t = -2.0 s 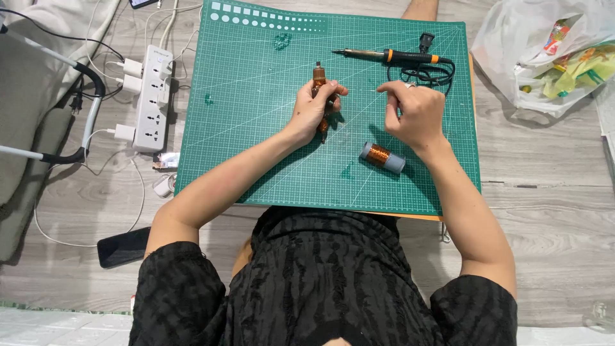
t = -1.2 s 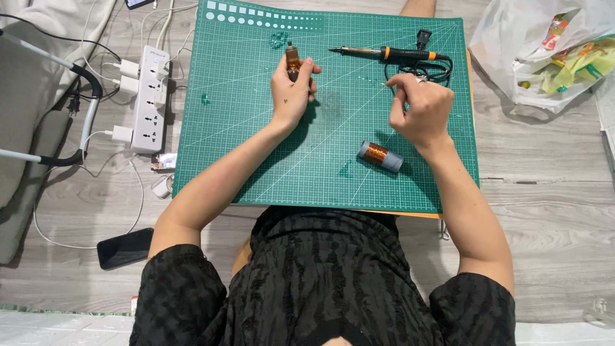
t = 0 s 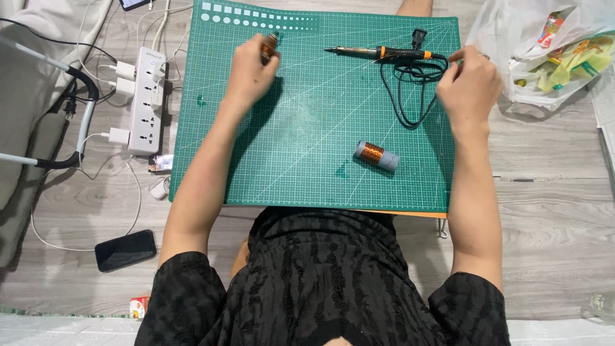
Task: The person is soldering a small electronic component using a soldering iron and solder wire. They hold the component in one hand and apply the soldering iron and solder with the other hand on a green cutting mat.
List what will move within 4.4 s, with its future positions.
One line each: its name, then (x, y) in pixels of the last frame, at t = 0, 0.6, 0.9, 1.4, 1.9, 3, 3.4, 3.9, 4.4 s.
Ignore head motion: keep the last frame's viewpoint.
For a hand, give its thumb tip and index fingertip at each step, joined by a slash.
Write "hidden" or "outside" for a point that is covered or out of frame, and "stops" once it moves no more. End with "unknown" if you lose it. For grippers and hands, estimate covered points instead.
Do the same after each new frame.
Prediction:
copper-wound motor armature: (266, 48) (294, 88) (293, 84) (288, 68) (299, 96) (282, 90) stops
left hand: (273, 54)/(271, 47) (306, 92)/(302, 85) (302, 89)/(302, 80) (295, 66)/(296, 61) (312, 105)/(313, 97) (352, 110)/(358, 86) (354, 108)/(352, 94) (351, 105)/(350, 95) (340, 86)/(343, 80)
right hand: (458, 68)/(454, 62) (412, 84)/(406, 63) (403, 86)/(403, 66) (454, 47)/(455, 46) (463, 46)/(463, 47) (372, 84)/(369, 83) (356, 95)/(354, 93) (357, 101)/(353, 94) (358, 97)/(356, 88)

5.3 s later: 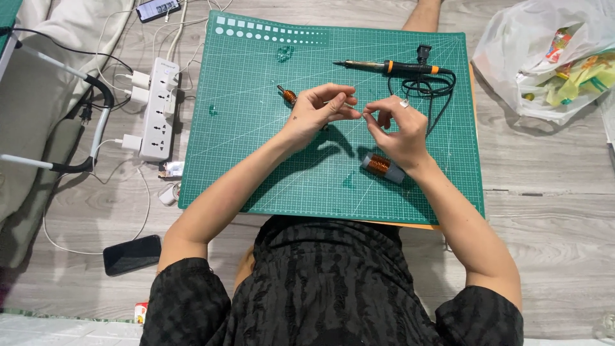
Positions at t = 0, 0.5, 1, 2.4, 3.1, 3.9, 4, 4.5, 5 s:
left hand: (344, 93)/(353, 89) (348, 111)/(356, 95) (353, 108)/(356, 104) (350, 107)/(350, 109) (355, 120)/(354, 122) (347, 107)/(347, 109) (344, 104)/(345, 106) (339, 99)/(341, 102) (338, 97)/(339, 100)
right hand: (368, 111)/(366, 106) (372, 108)/(369, 105) (360, 118)/(360, 117) (432, 92)/(441, 109) (420, 91)/(435, 51) (447, 82)/(438, 91) (447, 100)/(444, 111) (414, 93)/(408, 80) (408, 99)/(401, 94)

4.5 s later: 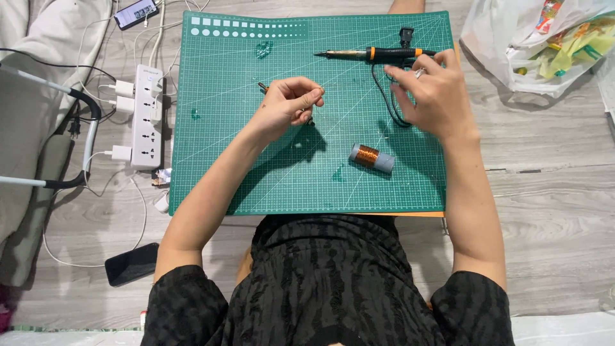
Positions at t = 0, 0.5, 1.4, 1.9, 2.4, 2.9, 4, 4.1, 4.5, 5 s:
left hand: (319, 92)/(321, 94) (317, 90)/(318, 93) (328, 107)/(328, 107) (323, 98)/(321, 97) (321, 94)/(318, 92) (325, 101)/(323, 100) (324, 98)/(322, 98) (323, 98)/(321, 96) (325, 101)/(323, 100) (333, 116)/(335, 112)
right hand: (396, 78)/(387, 66) (390, 86)/(382, 81) (426, 65)/(416, 27) (428, 84)/(430, 105) (455, 65)/(444, 87) (448, 68)/(449, 28) (473, 71)/(460, 92) (480, 67)/(457, 75) (422, 78)/(425, 24) (405, 77)/(404, 57)

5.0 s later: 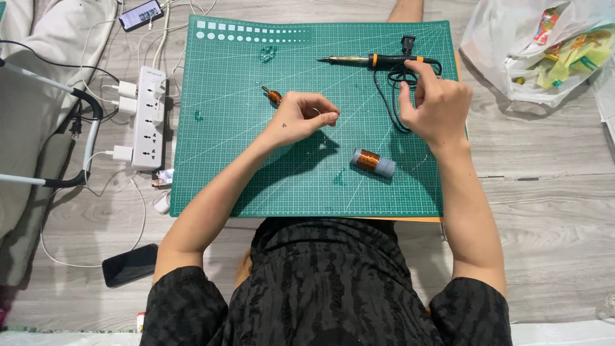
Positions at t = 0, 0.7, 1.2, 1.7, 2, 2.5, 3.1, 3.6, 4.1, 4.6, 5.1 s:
left hand: (337, 119)/(338, 115) (332, 115)/(333, 110) (334, 129)/(335, 115) (337, 126)/(334, 108) (338, 126)/(335, 109) (339, 128)/(335, 105) (337, 129)/(329, 121) (336, 122)/(335, 115) (332, 104)/(335, 104) (338, 115)/(341, 118) (339, 116)/(340, 116)
right hand: (409, 82)/(408, 62) (457, 88)/(457, 108) (483, 74)/(455, 37) (476, 74)/(445, 23) (407, 84)/(424, 30) (403, 73)/(414, 73) (380, 103)/(399, 46) (388, 100)/(401, 58) (348, 115)/(350, 102) (353, 105)/(347, 103) (354, 108)/(350, 104)

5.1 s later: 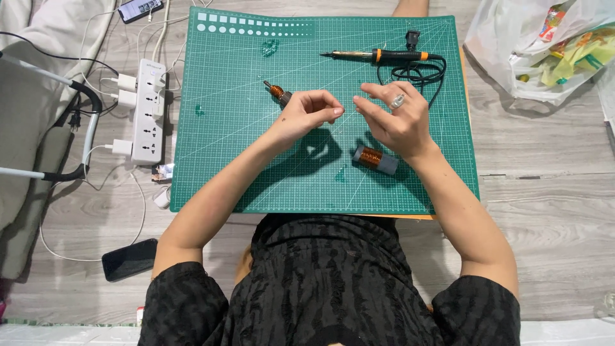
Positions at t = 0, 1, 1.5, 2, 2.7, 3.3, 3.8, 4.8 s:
left hand: (342, 111)/(343, 110) (340, 108)/(342, 105) (349, 112)/(352, 98) (337, 95)/(342, 96) (340, 99)/(339, 103) (350, 124)/(355, 115) (345, 129)/(347, 123) (339, 110)/(339, 109)
right hand: (358, 103)/(354, 98) (376, 85)/(372, 85) (360, 100)/(355, 100) (358, 103)/(353, 101) (373, 104)/(361, 98) (395, 83)/(394, 78) (438, 99)/(441, 45) (451, 81)/(446, 104)

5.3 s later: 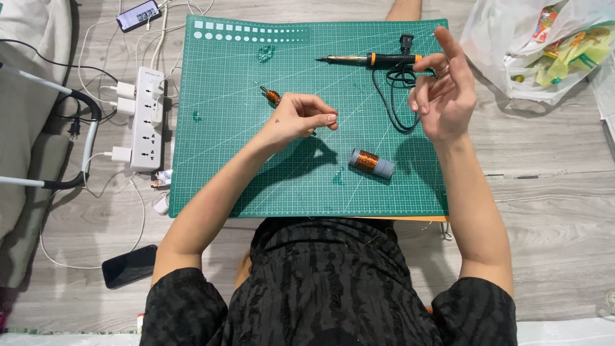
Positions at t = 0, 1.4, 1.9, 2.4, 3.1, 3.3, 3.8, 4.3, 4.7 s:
copper-wound motor armature: (277, 100) (277, 100) (277, 100) (277, 100) (277, 100) (284, 110) (307, 88) (324, 110) (316, 117)
left hand: (335, 117)/(334, 118) (280, 62)/(284, 59) (257, 49)/(260, 46) (290, 75)/(291, 74) (280, 109)/(297, 101) (284, 122)/(298, 104) (311, 100)/(315, 80) (335, 113)/(331, 97) (334, 116)/(333, 101)
right hand: (460, 58)/(438, 28) (450, 47)/(465, 92) unknown

